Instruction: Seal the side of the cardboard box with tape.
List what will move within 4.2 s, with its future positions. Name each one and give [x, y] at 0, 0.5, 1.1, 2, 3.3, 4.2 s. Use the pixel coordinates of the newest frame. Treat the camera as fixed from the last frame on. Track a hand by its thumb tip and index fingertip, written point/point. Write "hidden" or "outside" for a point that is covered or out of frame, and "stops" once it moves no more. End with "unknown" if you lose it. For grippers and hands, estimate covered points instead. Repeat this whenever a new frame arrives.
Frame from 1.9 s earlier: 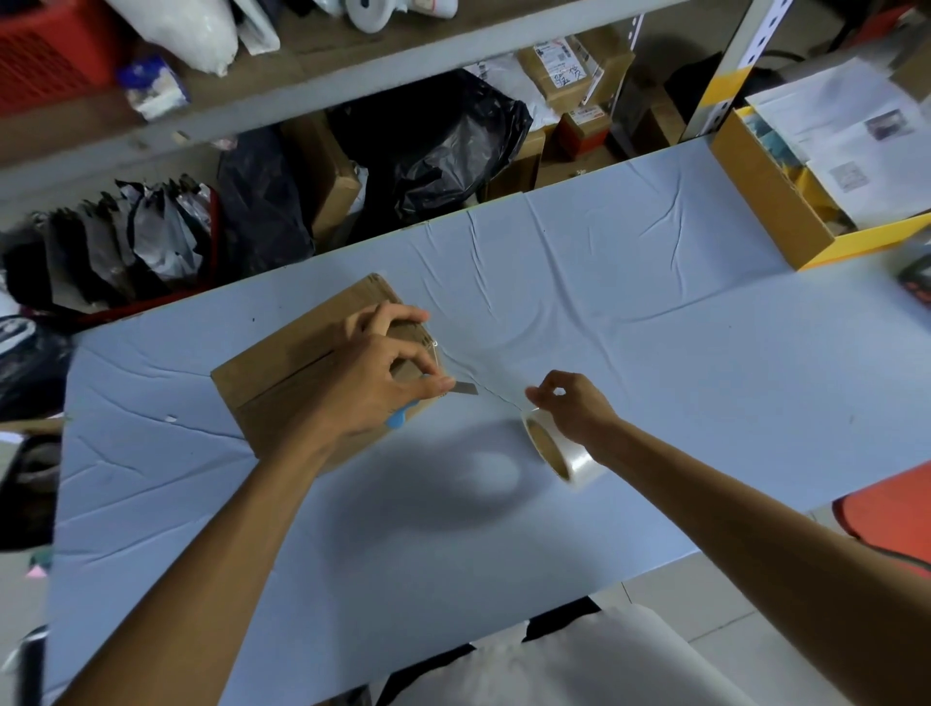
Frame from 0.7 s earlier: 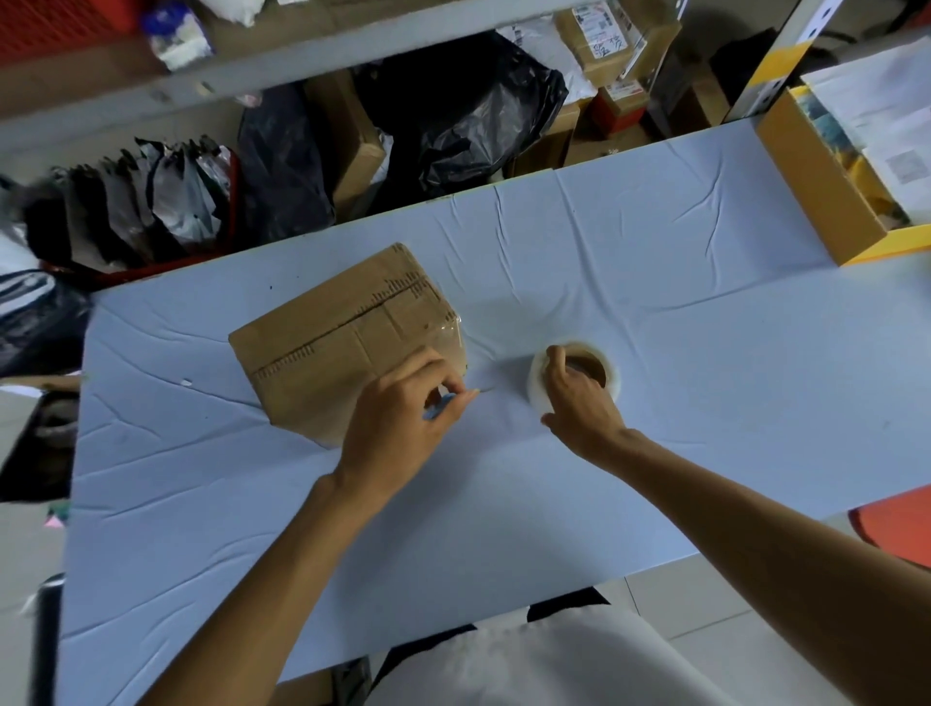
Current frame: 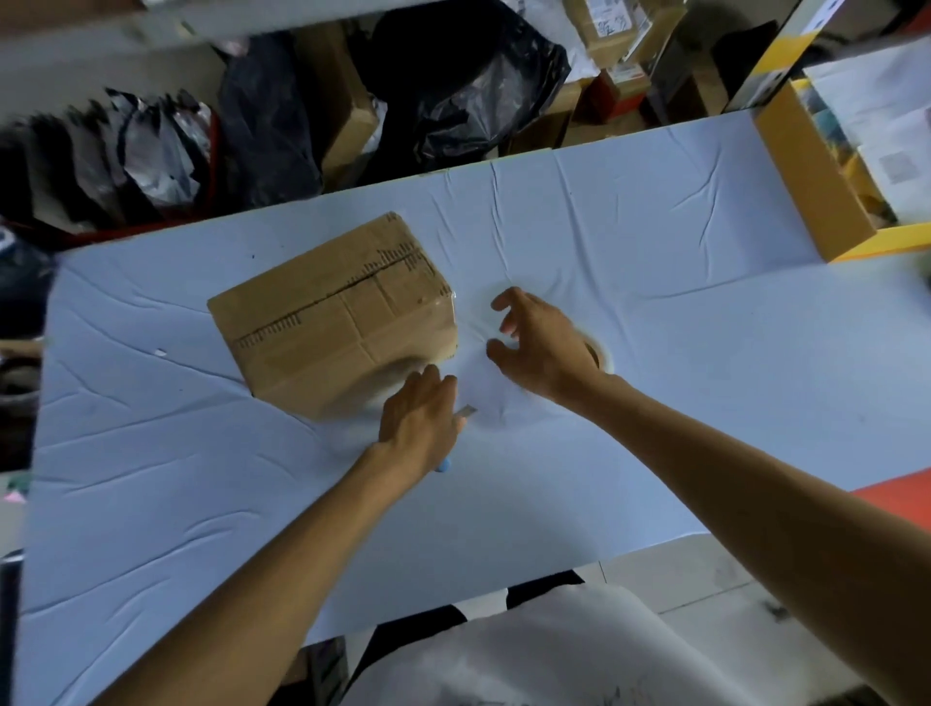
brown cardboard box: [335, 316] [334, 320] [336, 318] [338, 325] [339, 317] [349, 297]
left hand: [467, 408]/[449, 393] [439, 286]/[430, 240] [451, 303]/[426, 243] [448, 312]/[423, 249] [431, 333]/[399, 199] [375, 254]/[284, 222]
right hand: [492, 339]/[496, 303] [451, 300]/[466, 291] [456, 309]/[465, 292] [466, 298]/[472, 284] [454, 252]/[456, 270] [400, 301]/[396, 287]

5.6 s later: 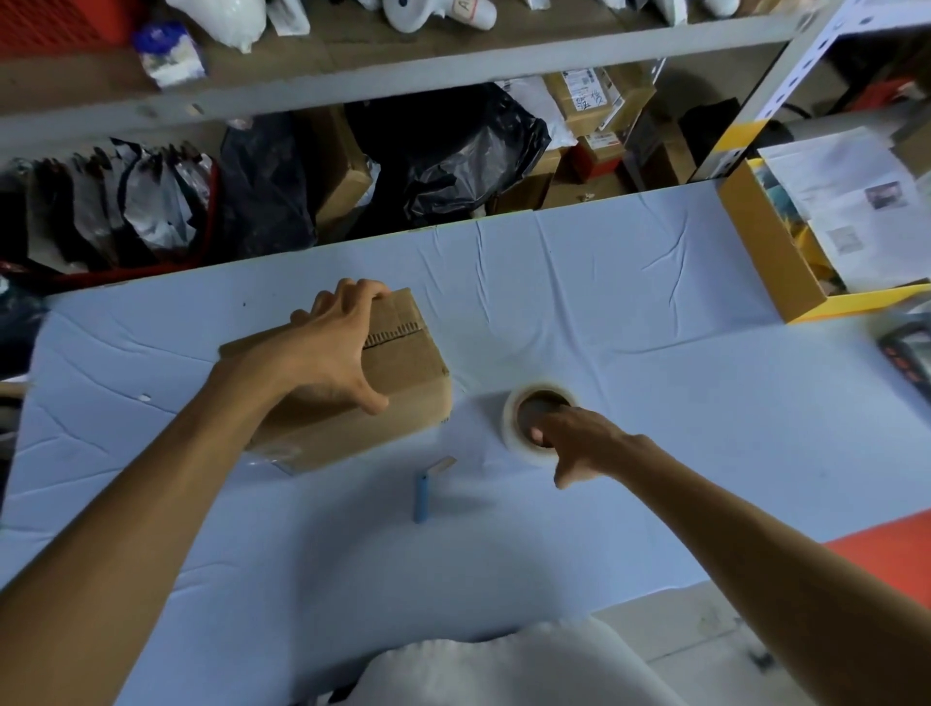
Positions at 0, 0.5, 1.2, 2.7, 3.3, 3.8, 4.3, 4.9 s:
roll of clear tape: [541, 419] [530, 362] [526, 304] [528, 455] [501, 461] [490, 456] stops
left hand: [391, 403]/[393, 294] [470, 352]/[459, 272] [456, 268]/[448, 293] [410, 256]/[401, 257] [404, 261]/[399, 262] [408, 284]/[397, 265] [424, 288]/[412, 291] [454, 322]/[435, 303]
right hand: [562, 474]/[546, 448] [536, 363]/[515, 338] [501, 291]/[498, 273] [493, 374]/[535, 404] [464, 378]/[502, 408] [454, 377]/[490, 403] stops

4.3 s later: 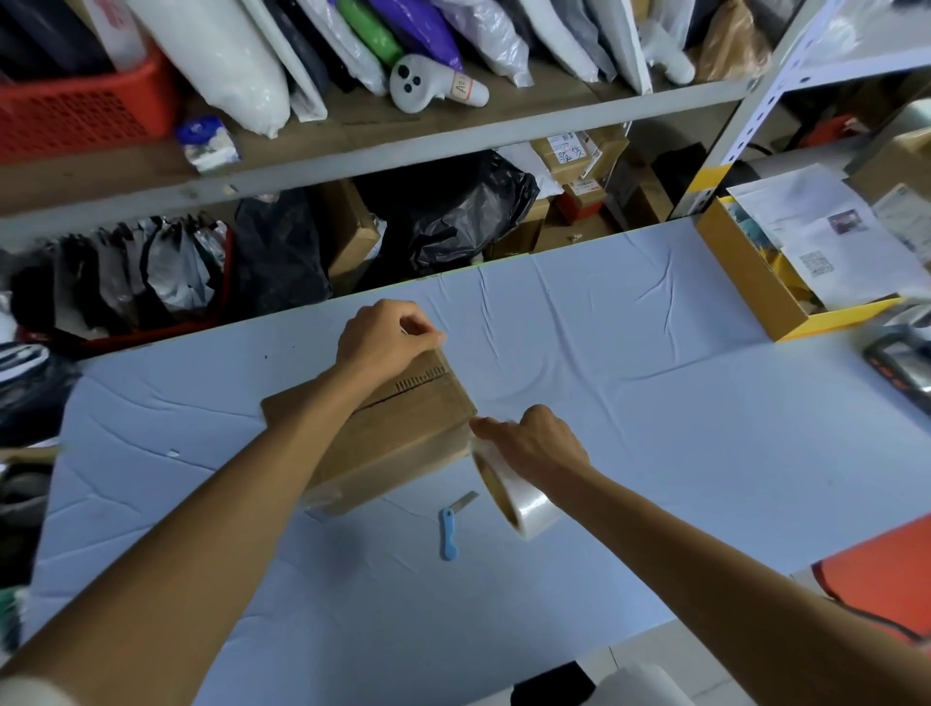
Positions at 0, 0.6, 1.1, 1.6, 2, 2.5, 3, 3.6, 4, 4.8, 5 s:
brown cardboard box: [372, 425] [372, 425] [371, 424] [378, 427] [374, 421] [374, 412] [370, 406] stops
roll of clear tape: [519, 485] [518, 482] [516, 480] [524, 473] [512, 464] [514, 452] [534, 473] [555, 480] [557, 493] stops
left hand: [444, 332]/[433, 335] [475, 361]/[455, 345] [462, 356]/[452, 335] [475, 395]/[472, 385] [470, 384]/[475, 392] [464, 397]/[473, 372] [459, 389]/[468, 363] [461, 391]/[473, 371] [462, 396]/[475, 379] [462, 519]/[445, 509] [457, 514]/[445, 517]
right hand: [475, 414]/[512, 439] [475, 415]/[511, 436] [475, 411]/[511, 433] [481, 407]/[518, 428] [478, 415]/[512, 437] [484, 398]/[517, 427] [496, 424]/[506, 423] [521, 436]/[511, 434] [511, 437]/[508, 452] [511, 436]/[509, 438] [510, 444]/[513, 444]

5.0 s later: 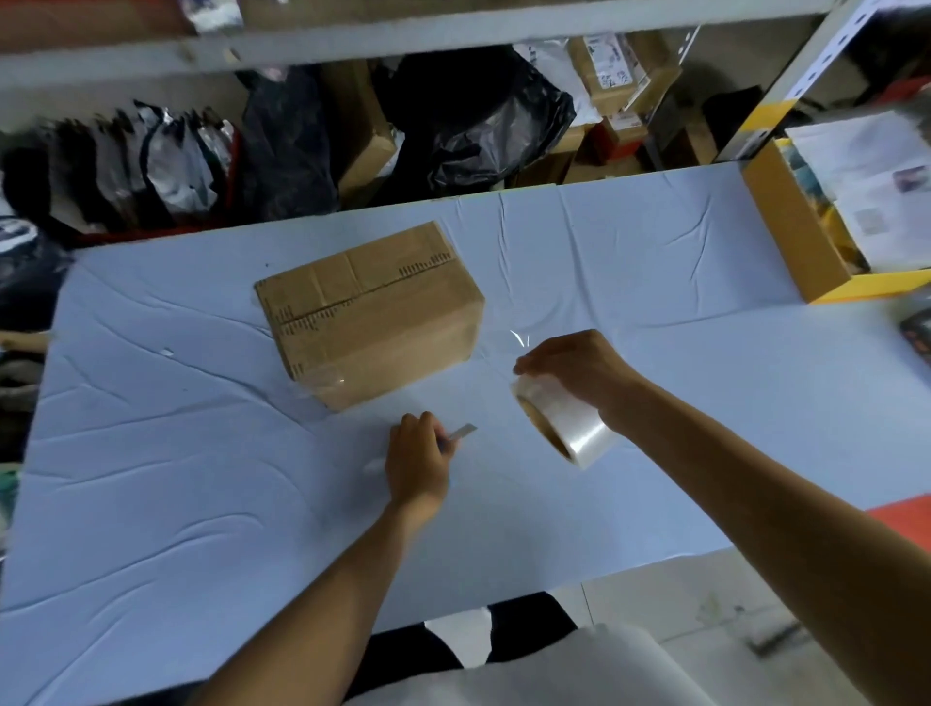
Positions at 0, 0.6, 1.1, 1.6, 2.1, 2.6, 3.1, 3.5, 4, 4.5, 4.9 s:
brown cardboard box: [371, 314] [371, 314] [371, 307] [370, 308] [376, 299] [383, 286] stops
roll of clear tape: [564, 416] [557, 408] [559, 408] [558, 401] [572, 401] [597, 380] [571, 415] [571, 409] [554, 374] [547, 387] [548, 390]
small blue folding knife: [445, 443] [444, 289] [466, 294] [473, 296] [466, 307] [473, 300] [472, 304] [471, 302] [458, 292] [443, 405] [445, 413]
left hand: [452, 441]/[440, 443] [467, 284]/[453, 296] [486, 287]/[469, 301] [490, 287]/[469, 299] [476, 310]/[464, 320] [492, 308]/[483, 314] [491, 310]/[480, 316] [492, 309]/[482, 315] [481, 294]/[478, 298] [464, 406]/[456, 407] [470, 411]/[439, 389]
right hand: [516, 367]/[519, 369] [516, 359]/[507, 358] [517, 355]/[510, 358] [519, 330]/[510, 354] [530, 334]/[524, 348] [557, 319]/[550, 337] [543, 377]/[544, 372] [535, 380]/[555, 356] [528, 404]/[549, 357] [520, 428]/[531, 364] [513, 433]/[532, 373]

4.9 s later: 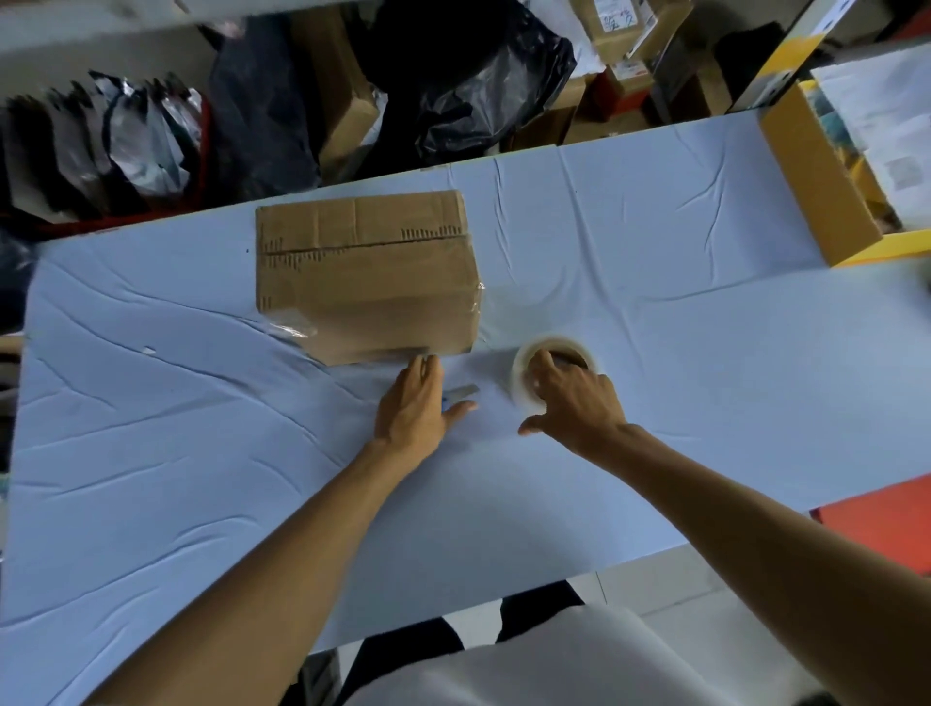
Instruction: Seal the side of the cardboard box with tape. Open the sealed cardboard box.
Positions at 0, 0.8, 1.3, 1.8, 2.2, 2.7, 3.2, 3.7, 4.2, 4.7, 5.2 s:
brown cardboard box: [370, 277] [371, 275] [371, 277] [370, 281] [370, 280] [370, 281] [374, 286] [403, 278] [395, 239] [367, 218] [362, 248]
left hand: [472, 400]/[437, 378] [486, 287]/[475, 232] [475, 296]/[467, 239] [490, 297]/[467, 253] [479, 287]/[472, 238] [393, 247]/[370, 198] [334, 270]/[276, 285] [311, 262]/[296, 261] [282, 252]/[272, 250] [276, 278]/[244, 255] [283, 295]/[225, 246]
right hand: [519, 423]/[537, 358] [500, 302]/[511, 289] [487, 300]/[497, 293] [487, 285]/[490, 286] [505, 293]/[490, 297] [461, 267]/[474, 279] [474, 290]/[471, 293] [460, 264]/[480, 241] [469, 208]/[466, 215] [445, 226]/[470, 199] [429, 273]/[461, 245]

